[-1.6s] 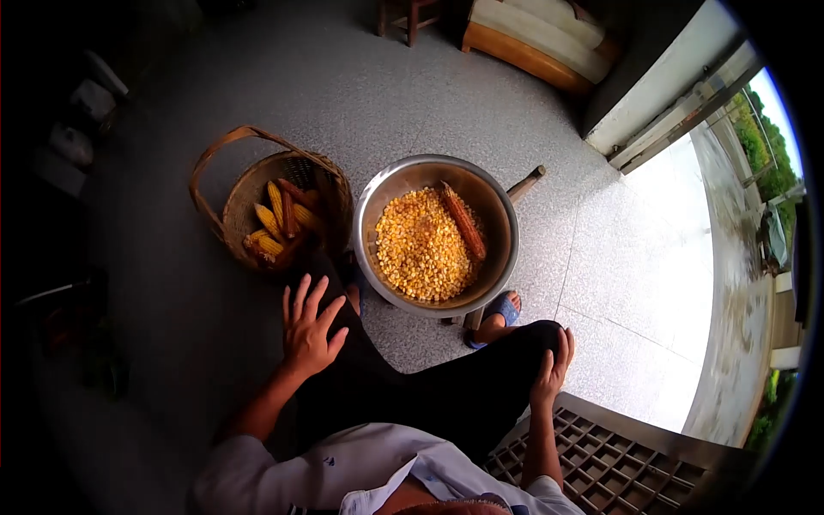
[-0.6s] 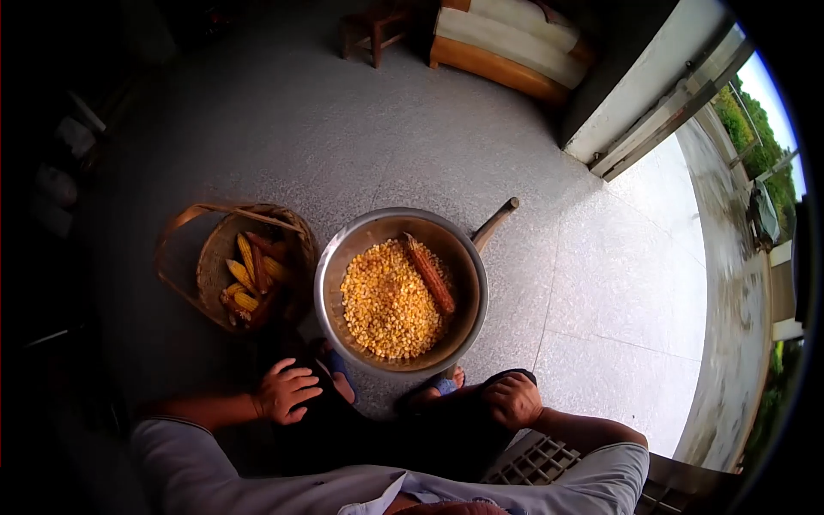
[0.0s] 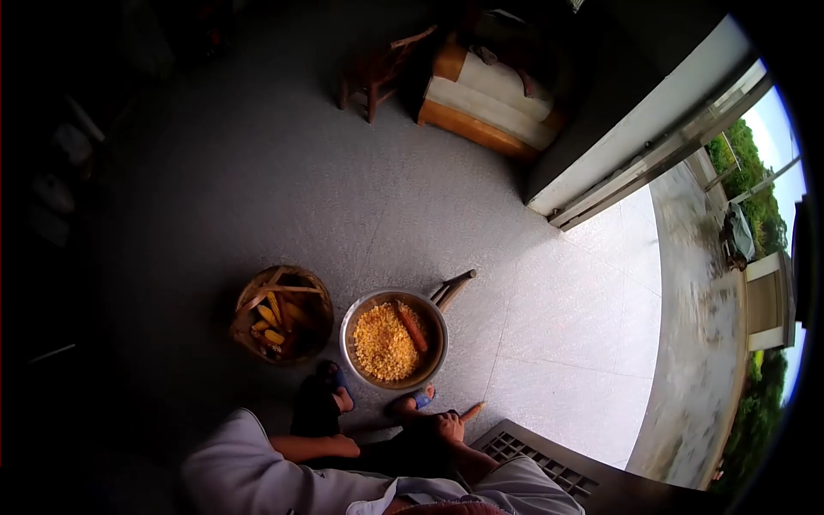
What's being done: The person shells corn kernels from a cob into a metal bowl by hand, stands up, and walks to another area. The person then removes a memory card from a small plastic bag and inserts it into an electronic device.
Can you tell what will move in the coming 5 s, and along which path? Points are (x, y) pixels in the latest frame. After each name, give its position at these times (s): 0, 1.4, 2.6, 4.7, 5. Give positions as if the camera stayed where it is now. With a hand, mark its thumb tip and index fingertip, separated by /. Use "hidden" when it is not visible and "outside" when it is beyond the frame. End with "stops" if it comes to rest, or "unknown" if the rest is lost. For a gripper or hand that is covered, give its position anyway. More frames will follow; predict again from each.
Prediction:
left hand: (358, 464)/(349, 460) (213, 427)/(214, 423) (116, 246)/(126, 248) outside outside
right hand: (433, 422)/(435, 417) (322, 411)/(327, 406) (207, 266)/(211, 268) (329, 48)/(330, 52) (339, 43)/(340, 47)

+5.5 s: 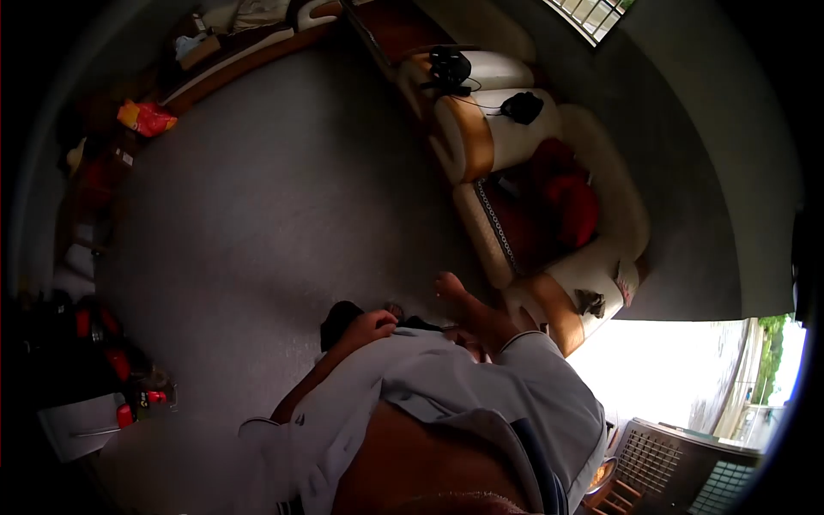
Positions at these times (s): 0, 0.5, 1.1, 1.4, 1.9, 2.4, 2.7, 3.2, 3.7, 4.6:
left hand: (393, 328)/(392, 322) (363, 176)/(358, 180) (382, 80)/(380, 82) (396, 59)/(395, 62) (406, 36)/(406, 39) (446, 52)/(440, 56) (441, 57)/(440, 55) (454, 54)/(461, 49) (443, 62)/(454, 60) (453, 57)/(458, 50)
right hand: (434, 289)/(433, 287) (401, 207)/(399, 209) (425, 132)/(423, 135) (434, 64)/(432, 65) (444, 68)/(452, 73) (454, 57)/(451, 63) (460, 67)/(458, 71) (464, 65)/(460, 69) (466, 61)/(461, 65) (458, 56)/(458, 69)

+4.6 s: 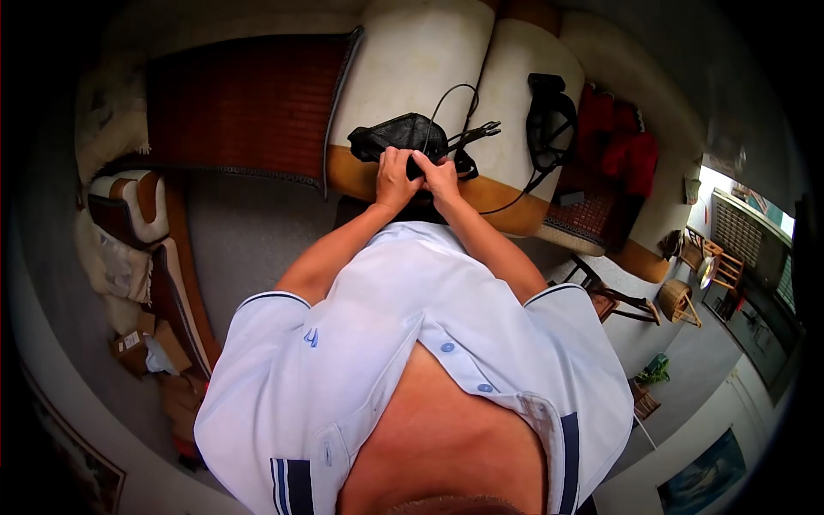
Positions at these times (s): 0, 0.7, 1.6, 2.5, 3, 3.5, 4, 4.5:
black pouch with cabled device: (406, 138) (422, 151) (429, 190) (425, 197) stops
left hand: (421, 175)/(412, 155) (423, 159)/(413, 150) (432, 183)/(434, 172) (424, 189)/(429, 174) stops
right hand: (416, 154)/(428, 157) (440, 178)/(452, 157) (451, 181)/(451, 174) (442, 186)/(440, 184) stops

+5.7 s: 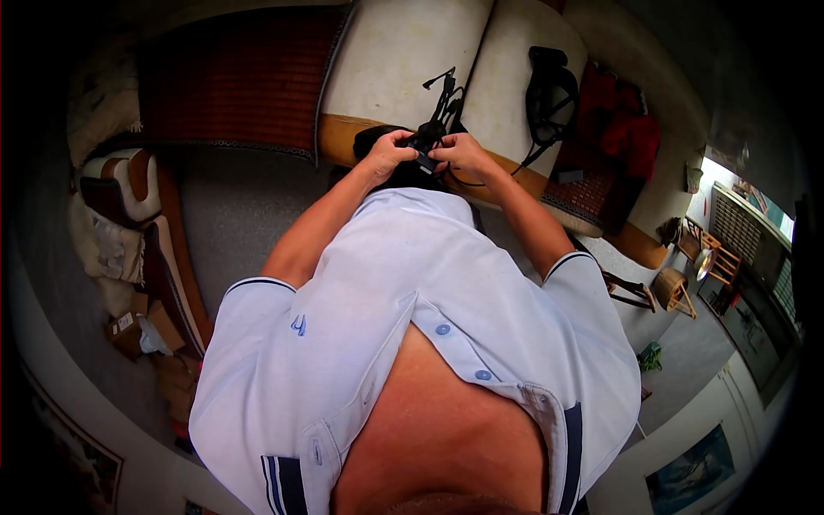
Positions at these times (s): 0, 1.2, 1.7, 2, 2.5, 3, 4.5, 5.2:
black pouch with cabled device: (417, 161) (410, 152) (407, 134) (387, 123) (333, 174) hidden hidden hidden
small memory card: hidden hidden (443, 117) (435, 141) hidden hidden hidden hidden
left hand: (417, 155)/(420, 140) (415, 143)/(413, 130) (410, 132)/(401, 120) (394, 121)/(378, 107) (321, 229)/(321, 225) (266, 277)/(271, 271) (179, 326)/(181, 322) (177, 306)/(178, 303)
right hand: (430, 154)/(432, 155) (427, 142)/(431, 140) (444, 118)/(448, 118) (446, 133)/(444, 136) (293, 201)/(297, 203) (211, 291)/(214, 288) (151, 317)/(154, 317) (151, 312)/(148, 307)

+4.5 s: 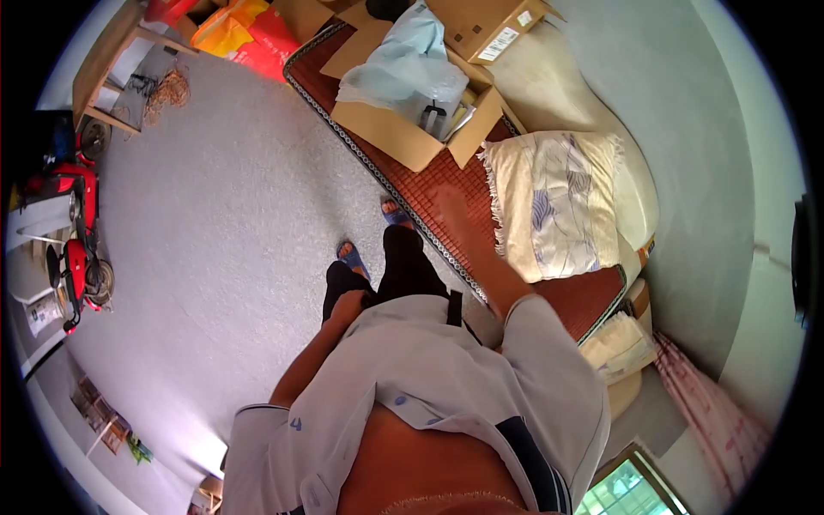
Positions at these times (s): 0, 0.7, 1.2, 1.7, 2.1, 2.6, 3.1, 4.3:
larger clear zip bag: hidden hidden (406, 151) (404, 205) (398, 222) (398, 229) (406, 224) (427, 193)
left hand: (369, 305)/(371, 302) (393, 272)/(395, 270) (404, 176)/(388, 170) (401, 218)/(401, 219) (400, 232)/(398, 226) (406, 243)/(403, 235) (412, 229)/(409, 227) (405, 231)/(404, 227)
right hand: (436, 196)/(431, 196) (442, 118)/(454, 119) (397, 141)/(405, 144) (400, 204)/(407, 200) (399, 216)/(399, 217) (409, 213)/(410, 217) (411, 215)/(412, 217) (433, 184)/(432, 180)

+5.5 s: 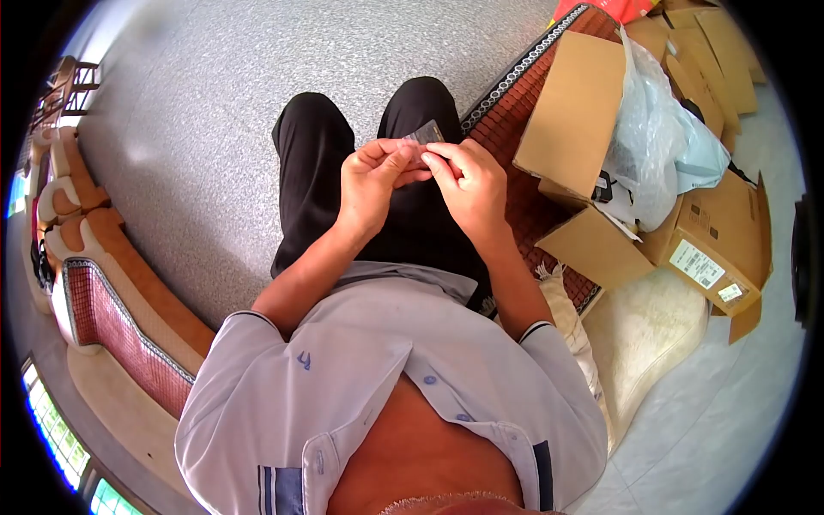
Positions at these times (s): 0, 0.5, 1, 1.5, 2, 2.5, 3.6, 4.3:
left hand: (406, 149)/(417, 149) (415, 160)/(425, 150) (417, 153)/(416, 131) (419, 152)/(411, 146) (415, 151)/(414, 149) (408, 155)/(409, 152) stops
right hand: (430, 158)/(437, 152) (431, 157)/(435, 152) (435, 153)/(433, 155) (434, 155)/(432, 153) (424, 162)/(426, 155) (420, 163)/(427, 165) (421, 160)/(429, 163) (455, 170)/(446, 152)

